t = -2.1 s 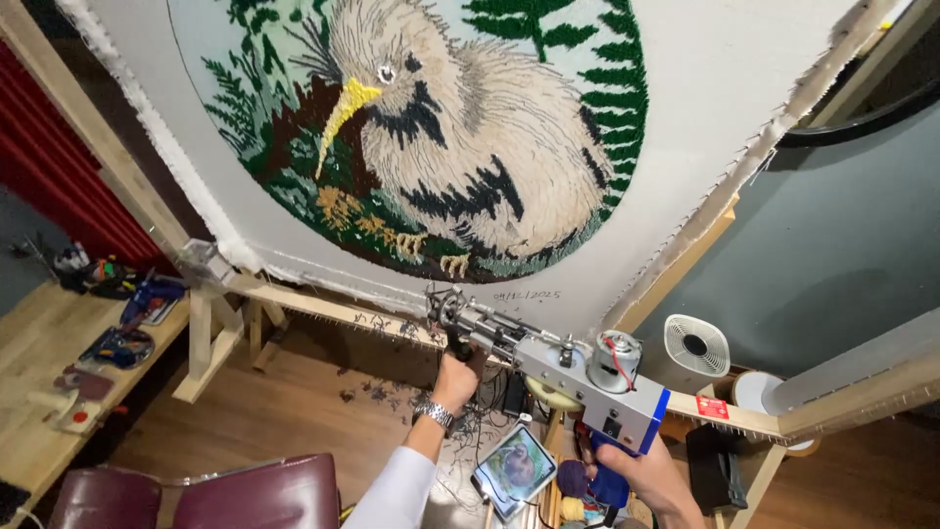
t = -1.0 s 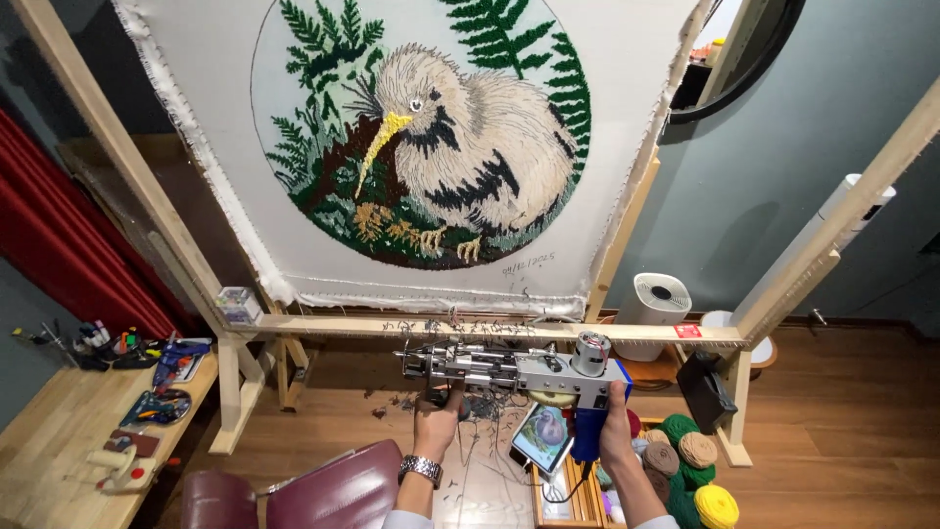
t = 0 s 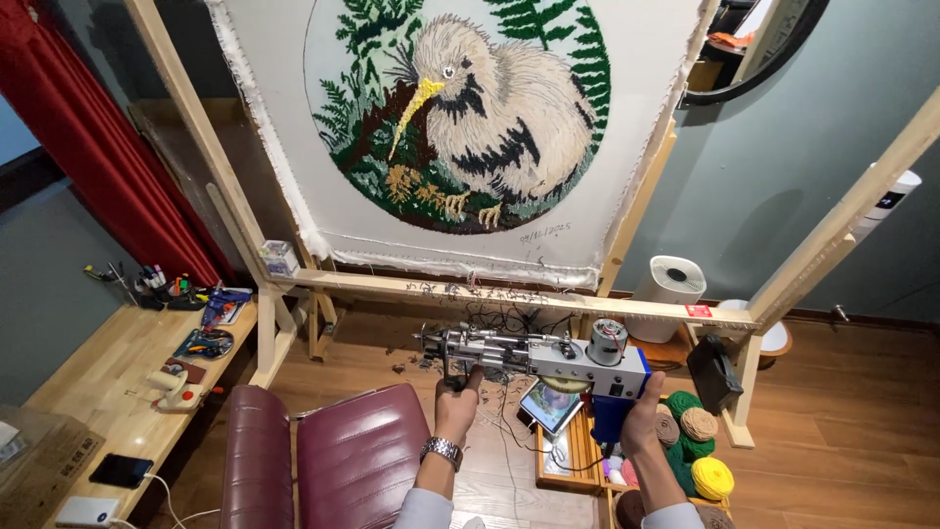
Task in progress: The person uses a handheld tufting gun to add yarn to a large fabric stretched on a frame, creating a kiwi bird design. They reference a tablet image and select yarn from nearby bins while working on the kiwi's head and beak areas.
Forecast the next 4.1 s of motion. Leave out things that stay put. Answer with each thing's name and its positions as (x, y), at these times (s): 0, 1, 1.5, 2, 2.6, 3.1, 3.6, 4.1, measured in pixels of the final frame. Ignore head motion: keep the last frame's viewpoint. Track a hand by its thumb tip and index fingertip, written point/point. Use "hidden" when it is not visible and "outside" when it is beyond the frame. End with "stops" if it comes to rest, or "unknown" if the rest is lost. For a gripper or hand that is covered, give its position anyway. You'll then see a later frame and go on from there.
silver and blue tufting gun: (543, 359) (448, 270) (421, 276) (417, 272) (456, 251) (475, 241) (476, 223) (478, 225)
left hand: (479, 368)/(466, 382) (401, 285)/(401, 289) (379, 281)/(368, 291) (393, 284)/(394, 281) (430, 261)/(431, 263) (436, 240)/(435, 259) (430, 257)/(431, 267) (429, 272)/(432, 276)
right hand: (661, 372)/(605, 372) (563, 256)/(567, 276) (545, 196)/(549, 207) (537, 190)/(536, 199) (555, 226)/(549, 215) (555, 258)/(543, 249) (520, 239)/(519, 230) (509, 223)/(510, 210)

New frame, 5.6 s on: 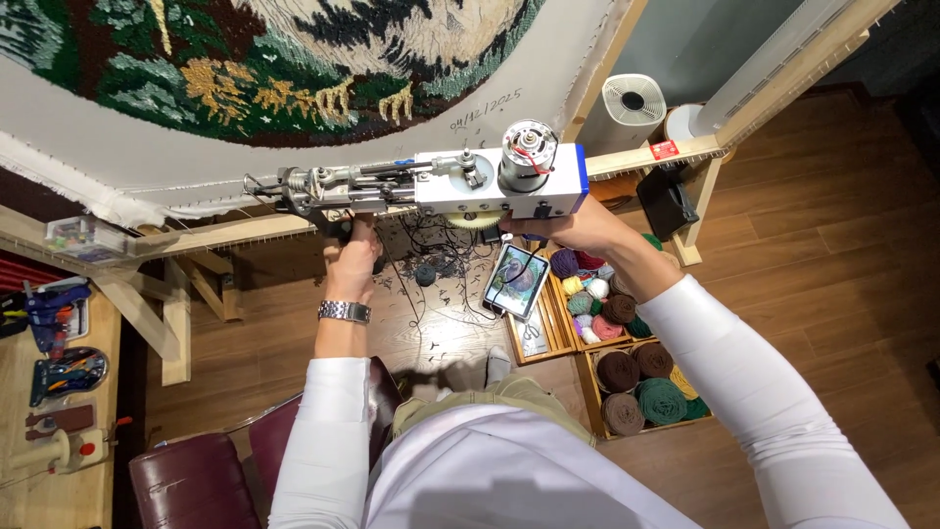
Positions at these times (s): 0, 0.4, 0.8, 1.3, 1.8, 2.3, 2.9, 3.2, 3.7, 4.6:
silver and blue tufting gun: (444, 185) (445, 182) (442, 181) (442, 180) (442, 183) (440, 186) (439, 185) (442, 184) (465, 170) (481, 180)
left hand: (358, 249)/(351, 247) (360, 231)/(358, 220) (361, 235)/(356, 219) (370, 233)/(375, 224) (375, 231)/(375, 237) (373, 219)/(376, 239) (374, 218)/(379, 244) (373, 223)/(377, 238) (385, 210)/(388, 224) (384, 191)/(397, 193)
right hand: (497, 229)/(492, 180) (501, 224)/(497, 172) (496, 224)/(492, 172) (492, 229)/(490, 175) (485, 220)/(486, 210) (492, 226)/(492, 219) (493, 226)/(489, 216) (489, 225)/(489, 218) (512, 217)/(521, 228) (524, 234)/(536, 241)

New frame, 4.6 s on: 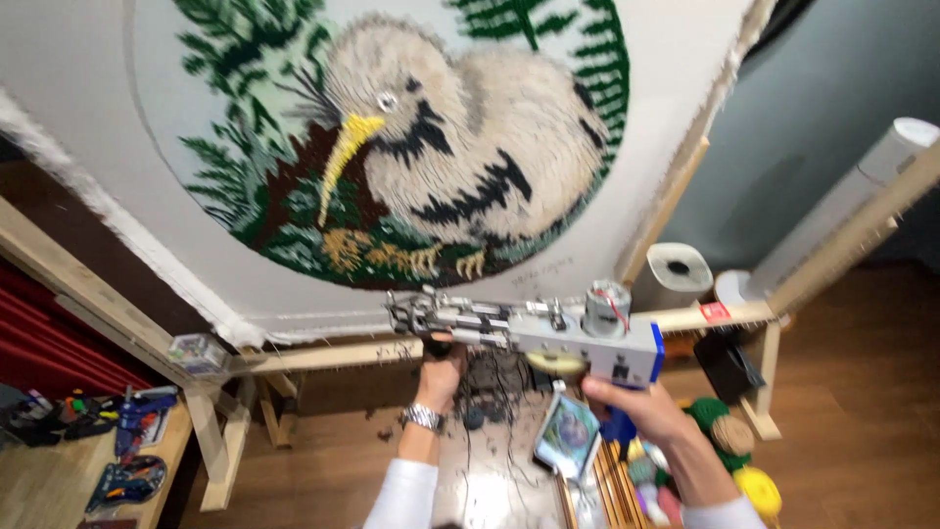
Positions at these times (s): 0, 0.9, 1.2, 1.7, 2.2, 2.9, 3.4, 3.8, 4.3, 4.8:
silver and blue tufting gun: (543, 335) (560, 325) (545, 327) (528, 331) (532, 334) (574, 331) (604, 303) (629, 245) (638, 238) (666, 223)
left hand: (458, 337)/(469, 340) (488, 336)/(476, 357) (479, 336)/(466, 355) (469, 340)/(455, 361) (473, 342)/(460, 363) (504, 338)/(491, 351) (514, 288)/(503, 280) (531, 252)/(532, 229) (534, 246)/(537, 263) (567, 226)/(567, 223)
right hand: (583, 386)/(595, 394) (610, 380)/(621, 389) (599, 387)/(605, 390) (587, 391)/(588, 390) (595, 393)/(600, 399) (622, 384)/(623, 383) (630, 364)/(622, 347) (652, 305)/(658, 303) (665, 291)/(666, 285) (697, 281)/(690, 270)

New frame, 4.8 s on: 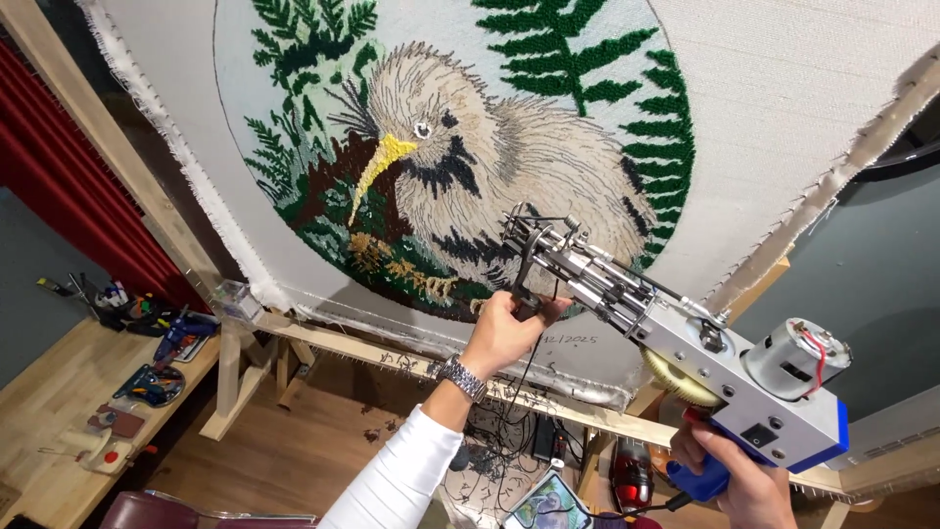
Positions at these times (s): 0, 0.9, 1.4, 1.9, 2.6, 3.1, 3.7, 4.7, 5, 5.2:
silver and blue tufting gun: (679, 345) (629, 322) (542, 298) (494, 277) (526, 314) (541, 304) (531, 294) (505, 322) (454, 364) (406, 432)
left hand: (562, 308)/(567, 304) (528, 272)/(538, 262) (472, 229)/(488, 224) (468, 222)/(477, 219) (481, 237)/(490, 242) (479, 245)/(474, 229) (473, 237)/(467, 225) (475, 290)/(459, 309) (448, 346)/(455, 363) (421, 378)/(441, 390)
right hand: (696, 427)/(695, 410) (630, 394)/(646, 361) (526, 382)/(512, 407) (428, 329)/(425, 346) (473, 389)/(476, 397) (491, 385)/(497, 390) (484, 369)/(490, 366) (472, 390)/(510, 355) (602, 478)/(628, 405) (665, 491)/(674, 469)

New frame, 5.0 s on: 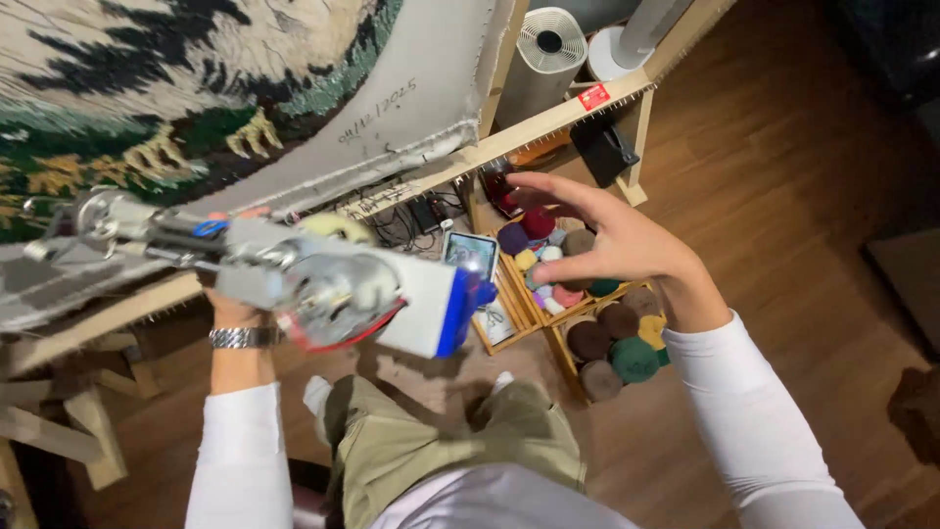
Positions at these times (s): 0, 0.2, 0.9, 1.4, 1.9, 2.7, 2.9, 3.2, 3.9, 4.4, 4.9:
silver and blue tufting gun: (279, 267) (297, 372) (347, 350) (375, 331) (369, 321) (376, 322) (377, 321) (371, 321) (368, 320) (358, 324) (360, 316)
left hand: (248, 255)/(278, 265) (256, 309)/(293, 298) (332, 300)/(360, 288) (368, 268)/(395, 270) (381, 266)/(407, 274) (381, 266)/(404, 276) (382, 266)/(405, 276) (381, 265)/(404, 275) (378, 264)/(401, 273) (364, 265)/(387, 272) (364, 261)/(387, 268)
right hand: (534, 277)/(511, 173) (565, 213)/(559, 185) (518, 264)/(521, 267) (499, 262)/(501, 265) (497, 256)/(499, 263) (495, 256)/(499, 262) (497, 256)/(499, 263) (500, 256)/(500, 265) (497, 259)/(500, 264) (497, 266)/(502, 273) (464, 254)/(461, 252)

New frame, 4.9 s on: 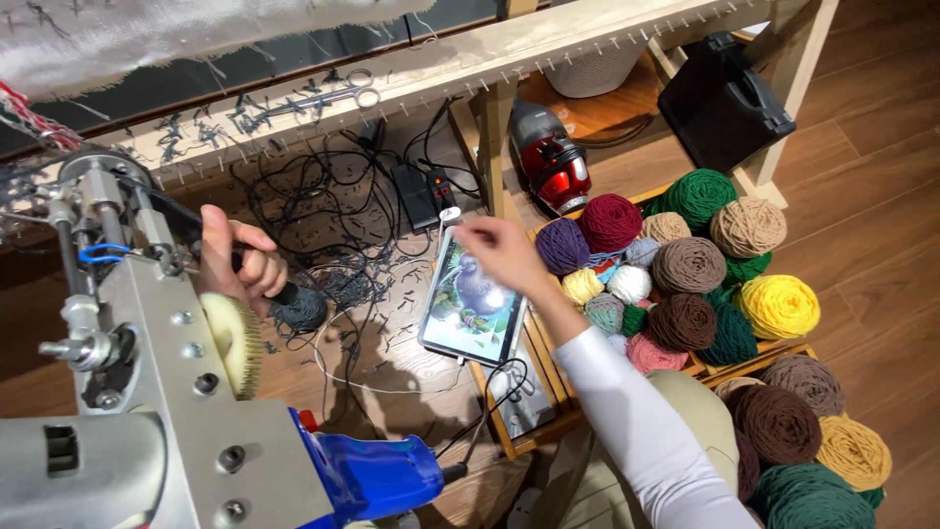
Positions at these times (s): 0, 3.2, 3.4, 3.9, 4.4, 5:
silver and blue tufting gun: (169, 353) hidden hidden outside hidden hidden

